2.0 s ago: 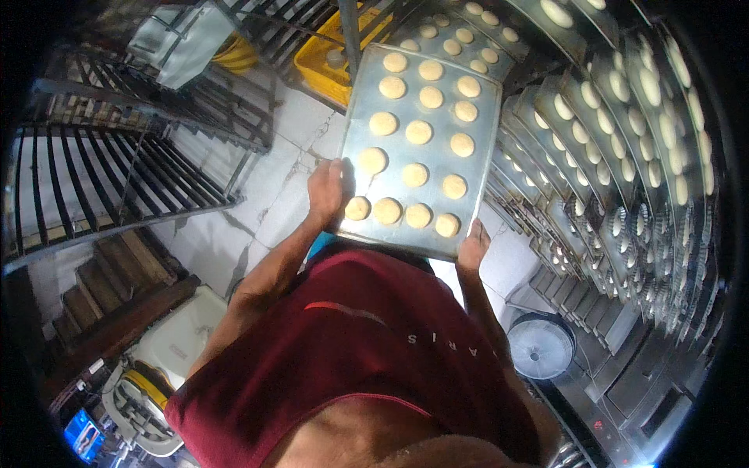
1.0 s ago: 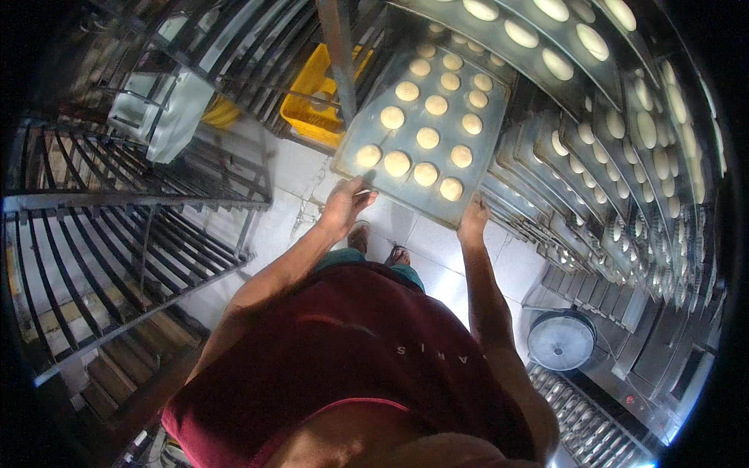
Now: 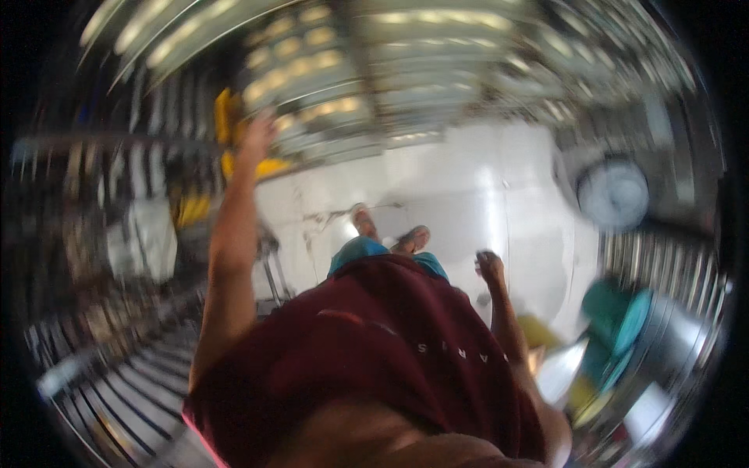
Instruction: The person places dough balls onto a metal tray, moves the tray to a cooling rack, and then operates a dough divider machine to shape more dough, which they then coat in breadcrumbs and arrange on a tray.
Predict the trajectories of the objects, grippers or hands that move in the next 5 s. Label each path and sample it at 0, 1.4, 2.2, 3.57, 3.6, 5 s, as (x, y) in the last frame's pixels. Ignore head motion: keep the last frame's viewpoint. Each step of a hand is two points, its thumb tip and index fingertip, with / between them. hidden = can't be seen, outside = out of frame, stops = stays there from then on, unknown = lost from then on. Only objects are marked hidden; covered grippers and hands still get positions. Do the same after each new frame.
dough ball: hidden (495, 382) (495, 382) (495, 382) (495, 382) (521, 362)
dough ball: hidden (504, 382) (501, 380) (506, 363) stops
left hand: (268, 126)/(265, 115) (504, 380)/(506, 384) (501, 376)/(501, 381) (510, 357)/(510, 363) (511, 358)/(510, 363) (520, 363)/(518, 363)
right hand: (475, 249)/(477, 250) (483, 384)/(485, 393) (477, 380)/(483, 388) (489, 370)/(488, 374) (489, 369)/(488, 373) (480, 384)/(476, 388)

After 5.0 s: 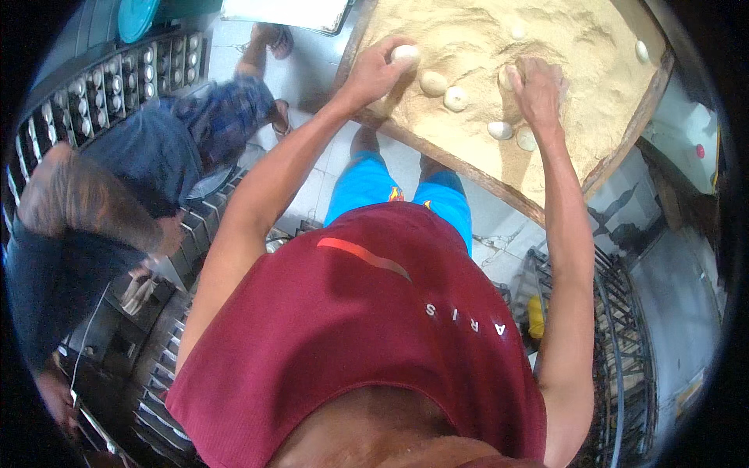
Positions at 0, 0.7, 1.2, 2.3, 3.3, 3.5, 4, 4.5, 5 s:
dough ball: (405, 55) (437, 91) (436, 99) (253, 1) outside stops
dough ball: (509, 77) (461, 99) (461, 117) (270, 1) hidden hidden outside stops
dough ball: (433, 83) hidden hidden (249, 1) (298, 6) (301, 5) (291, 1) stops
dough ball: (456, 99) (450, 105) (448, 124) outside (333, 9) (331, 7) (322, 3) stops
dough ball: (528, 138) (528, 138) (528, 138) (528, 138) (528, 138) (528, 138) (527, 137) (548, 146) (545, 129)
left hand: (410, 61)/(413, 48) (441, 92)/(438, 75) (440, 102)/(436, 84) outside (297, 14)/outside (295, 13)/outside (394, 53)/(411, 39) (503, 97)/(523, 99) (492, 67)/(519, 51)
right hand: (508, 72)/(521, 64) (457, 106)/(461, 95) (454, 127)/(463, 117) (277, 3)/outside (334, 9)/outside (332, 11)/outside (516, 134)/(533, 131) (537, 143)/(555, 147) (537, 128)/(557, 128)

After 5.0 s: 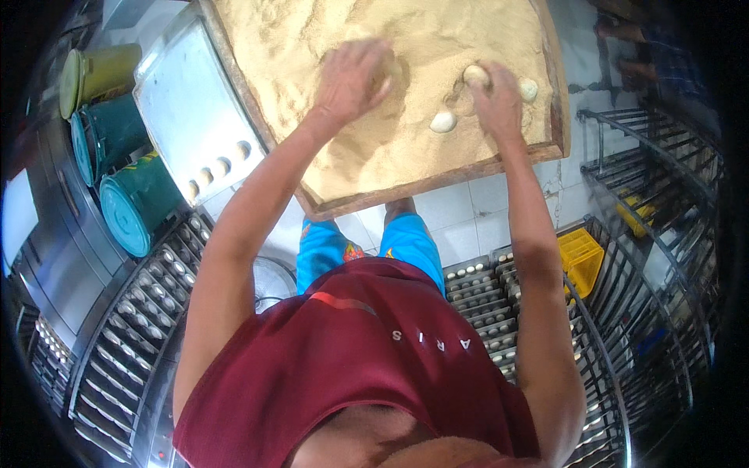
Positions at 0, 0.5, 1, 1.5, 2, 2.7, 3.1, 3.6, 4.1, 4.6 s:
dough ball: (451, 67) (451, 67) (451, 67) (451, 67) (451, 67) (395, 89) (394, 84) (273, 151) (180, 160) (177, 160)
dough ball: hidden (366, 44) (361, 54) (356, 44) (355, 45) (387, 79) (382, 80) (271, 147) (185, 153) (175, 136)
dough ball: (444, 121) (444, 121) (434, 129) (452, 114) (428, 136) (461, 117) (478, 91) (450, 102) (213, 133) (231, 127)
dough ball: (476, 77) (472, 82) (469, 84) (469, 84) (469, 84) (469, 84) (462, 88) (422, 99) (200, 148) (197, 147)
left hand: (388, 78)/(388, 44) (360, 54)/(369, 29) (365, 72)/(363, 36) (338, 30)/(323, 16) (364, 41)/(361, 34) (394, 90)/(386, 73) (401, 93)/(390, 78) (285, 147)/(289, 131) (191, 151)/(190, 142) (176, 133)/(179, 125)
right hand: (472, 82)/(486, 63) (470, 93)/(477, 79) (433, 138)/(437, 118) (462, 112)/(468, 101) (432, 149)/(435, 131) (452, 119)/(455, 109) (459, 93)/(474, 87) (425, 99)/(440, 88) (210, 142)/(218, 125) (234, 124)/(235, 108)

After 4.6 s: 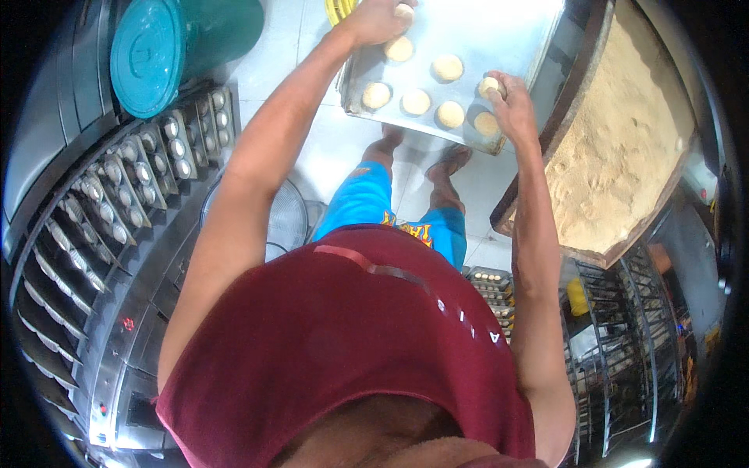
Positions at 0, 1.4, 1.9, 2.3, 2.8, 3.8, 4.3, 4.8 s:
dough ball: hidden (675, 136) (639, 149) (646, 149) (646, 149) hidden hidden hidden
left hand: (406, 11)/(409, 4) (549, 150)/(570, 122) (588, 171)/(608, 149) (625, 159)/(635, 143) (636, 145)/(636, 120) (574, 144)/(578, 114) (527, 142)/(534, 117) (545, 147)/(547, 107)
right hand: (490, 85)/(496, 70) (662, 135)/(676, 139) (636, 153)/(644, 142) (642, 172)/(649, 169) (590, 159)/(592, 147) (530, 192)/(536, 167) (624, 88)/(635, 81) (599, 75)/(606, 55)

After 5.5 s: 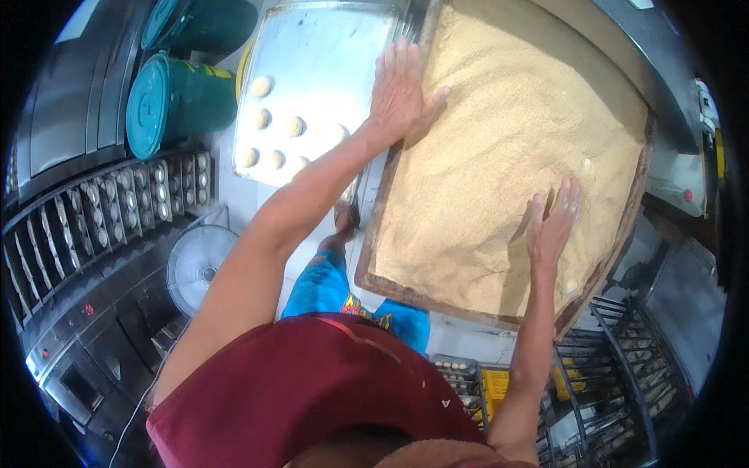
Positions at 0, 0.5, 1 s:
left hand: (448, 83)/(416, 42) (495, 136)/(482, 83) (466, 193)/(471, 149)
right hand: (541, 197)/(567, 176) (508, 176)/(529, 146) (488, 166)/(512, 147)

